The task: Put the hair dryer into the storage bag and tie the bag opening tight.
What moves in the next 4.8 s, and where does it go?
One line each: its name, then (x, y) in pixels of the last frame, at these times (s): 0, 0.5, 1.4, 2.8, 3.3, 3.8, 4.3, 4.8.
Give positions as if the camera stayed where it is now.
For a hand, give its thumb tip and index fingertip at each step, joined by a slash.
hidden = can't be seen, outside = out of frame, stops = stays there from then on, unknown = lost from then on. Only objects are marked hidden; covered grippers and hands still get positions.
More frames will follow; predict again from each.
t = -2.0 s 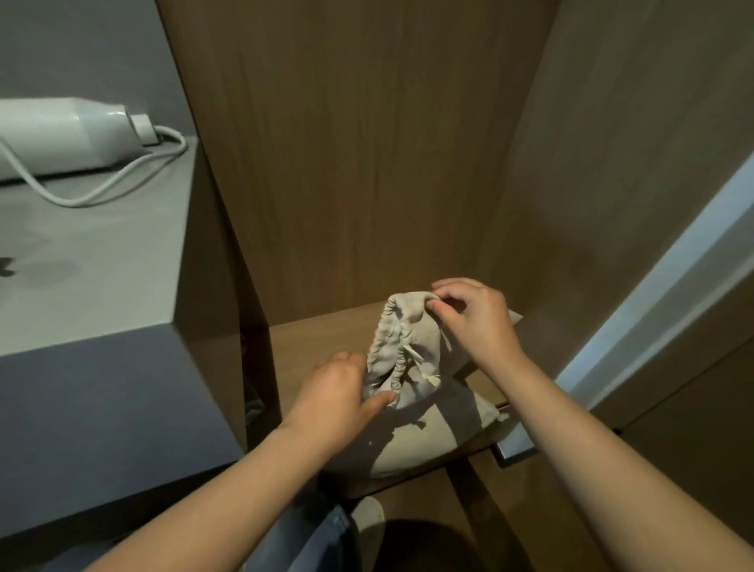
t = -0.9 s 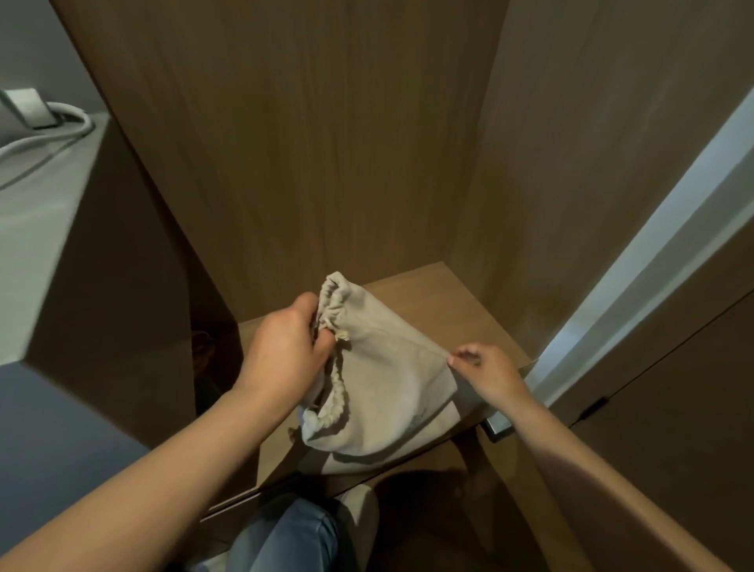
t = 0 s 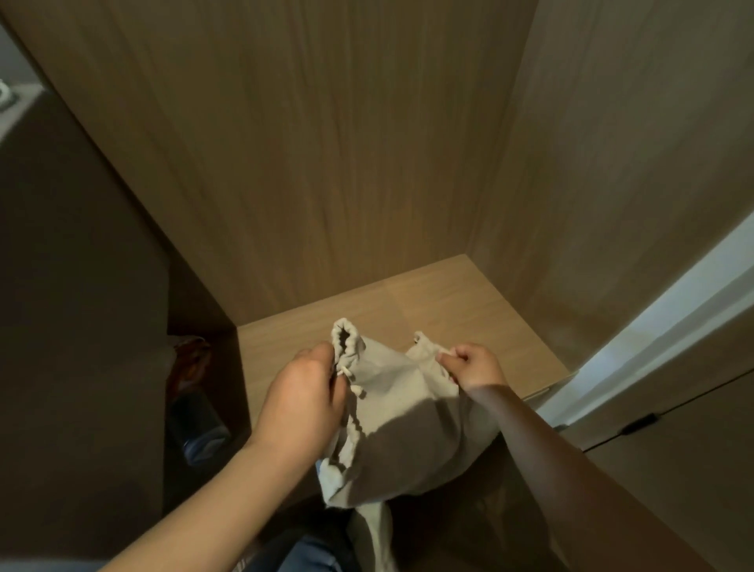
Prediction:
beige drawstring storage bag: (389, 425) (352, 317) hidden hidden hidden hidden hidden hidden
beige drawstring cloth bag: (465, 407) (435, 281) hidden hidden (275, 395) stops
left hand: (345, 367)/(340, 371) (323, 269)/(326, 265) unknown
right hand: (438, 357)/(450, 373) (430, 257)/(447, 221) unknown

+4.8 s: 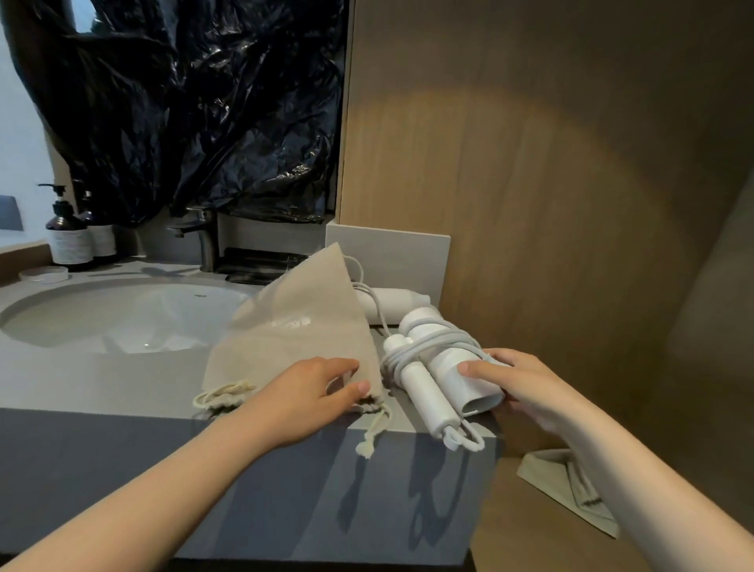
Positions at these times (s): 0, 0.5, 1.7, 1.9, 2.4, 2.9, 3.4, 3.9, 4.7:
beige drawstring storage bag: (300, 336) (331, 334) (275, 359) (267, 349) (282, 350) (288, 352) (300, 349) (299, 342) (313, 334)
white folded hair dryer with wrapped cord: (436, 372) (460, 368) (468, 441) (451, 423) (430, 412) (424, 396) (424, 385) (406, 374) (393, 368)
left hand: (368, 378)/(360, 366) (356, 407)/(348, 378) (406, 322)/(405, 335) (407, 339)/(402, 351) (431, 338)/(431, 341) (418, 350)/(418, 352) (392, 379)/(403, 350) (378, 365)/(392, 360) (386, 416)/(380, 362)
right hand: (456, 364)/(462, 360) (467, 349)/(477, 361) (469, 420)/(461, 401) (457, 401)/(455, 396) (428, 379)/(441, 378) (419, 360)/(453, 362) (438, 385)/(465, 354) (417, 371)/(418, 383) (402, 360)/(437, 360)

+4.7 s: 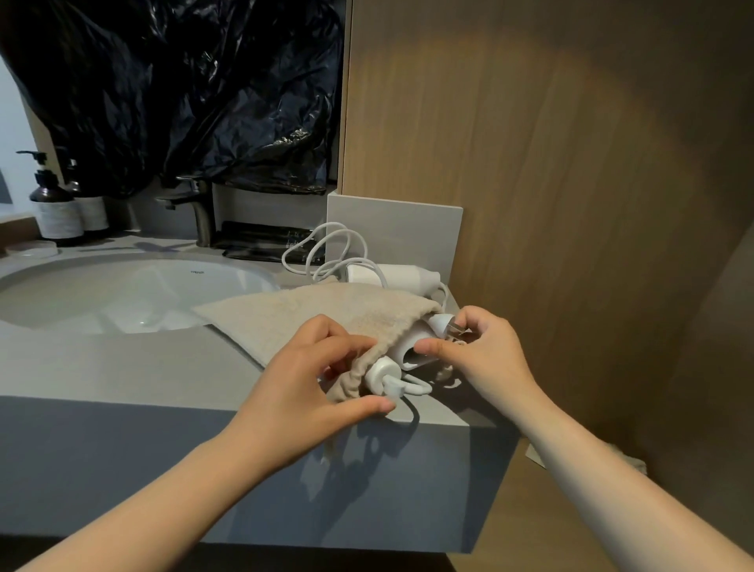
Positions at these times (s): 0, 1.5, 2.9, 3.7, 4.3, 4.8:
beige drawstring storage bag: (312, 316) (329, 309) (401, 327) (399, 247) (391, 227) (390, 278)
white folded hair dryer with wrapped cord: (403, 356) (387, 358) (386, 310) hidden hidden hidden
left hand: (394, 409)/(388, 348) (380, 394)/(358, 354) (346, 351)/(317, 329) (308, 40)/(316, 99) (308, 96)/(315, 140) (302, 186)/(305, 235)
right hand: (413, 345)/(451, 345) (412, 340)/(413, 335) (460, 236)/(448, 241) (555, 75)/(540, 92) (524, 114)/(500, 111) (531, 192)/(492, 195)

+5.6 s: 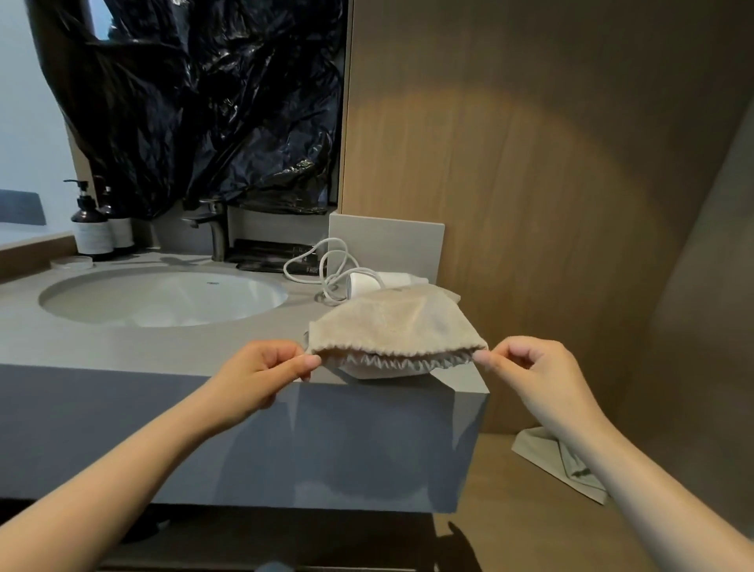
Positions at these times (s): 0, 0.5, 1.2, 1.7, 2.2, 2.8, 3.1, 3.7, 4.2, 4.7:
beige drawstring storage bag: (395, 330) (394, 339) (391, 358) (389, 358) (396, 354) (392, 355) (394, 354) (395, 347) (398, 350) (405, 349)
left hand: (322, 356)/(303, 382) (286, 355)/(276, 382) (345, 446)/(334, 409) (344, 435)/(331, 422) (321, 415)/(319, 422) (363, 427)/(354, 438) (356, 423)/(349, 436) (343, 417)/(336, 429) (387, 448)/(379, 457) (453, 444)/(432, 432)
right hand: (474, 349)/(490, 377) (526, 365)/(527, 390) (504, 372)/(511, 391) (461, 427)/(455, 423) (491, 407)/(483, 413) (433, 434)/(443, 452) (461, 410)/(469, 440) (483, 414)/(484, 441) (484, 486)/(480, 500) (458, 531)/(443, 537)

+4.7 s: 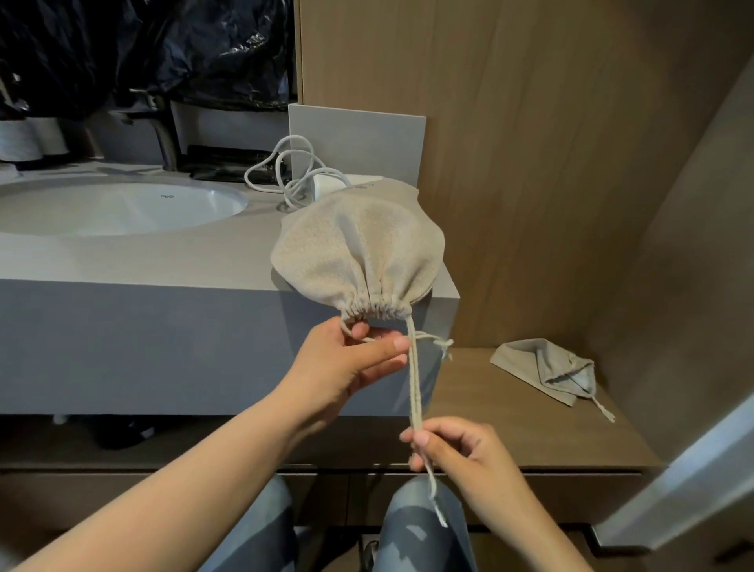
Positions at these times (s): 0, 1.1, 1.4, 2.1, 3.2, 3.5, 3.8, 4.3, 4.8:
beige drawstring storage bag: (359, 248) (347, 240) (342, 238) (322, 232) (338, 238) (340, 236) (340, 234) (337, 243) (343, 245)
left hand: (407, 347)/(389, 337) (351, 338)/(343, 327) (341, 333)/(340, 328) (309, 326)/(310, 302) (320, 298)/(321, 331) (324, 297)/(331, 324) (324, 304)/(327, 324) (303, 321)/(301, 327) (313, 324)/(312, 332)
right hand: (414, 431)/(398, 436) (461, 376)/(449, 367) (420, 318)/(398, 306) (337, 315)/(318, 301) (357, 319)/(353, 316) (346, 310)/(337, 309) (364, 305)/(354, 316) (451, 282)/(430, 294) (358, 340)/(354, 326)

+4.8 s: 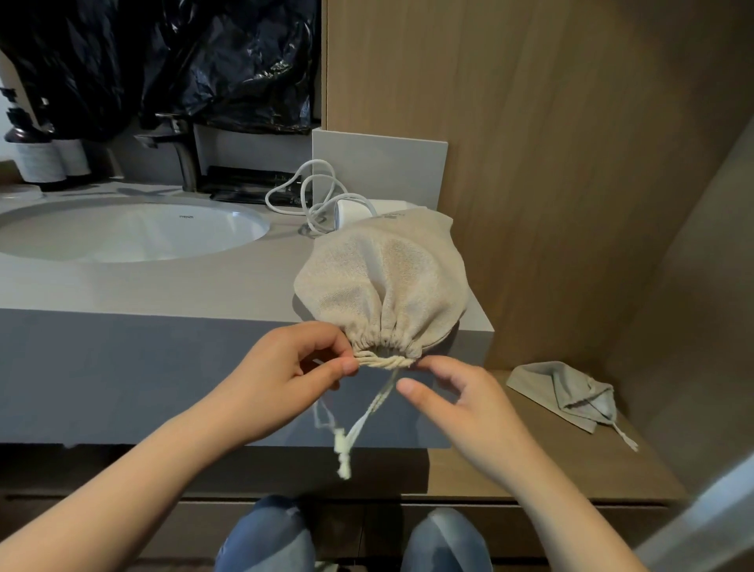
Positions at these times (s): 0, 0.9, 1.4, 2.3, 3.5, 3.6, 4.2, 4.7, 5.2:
beige drawstring storage bag: (383, 281) (382, 278) (400, 259) outside (699, 422) (694, 416) (676, 415) (654, 373) (612, 353)
beige drawstring cloth bag: (565, 394) (565, 394) (565, 394) hidden (580, 395) (575, 398) (545, 413) (528, 421) (528, 421)
left hand: (352, 363)/(352, 372) (354, 366)/(351, 375) (345, 340)/(341, 302) (644, 318)/(638, 304) (610, 391)/(606, 362) (609, 394)/(604, 363) (531, 407)/(537, 413) (560, 386)/(557, 388) (590, 370)/(579, 342)
right hand: (399, 380)/(394, 364) (419, 336)/(399, 371) (464, 268)/(454, 266) outside (697, 386)/(704, 385) (691, 380)/(698, 381) (680, 375)/(681, 372) (662, 333)/(663, 328) (624, 311)/(626, 309)

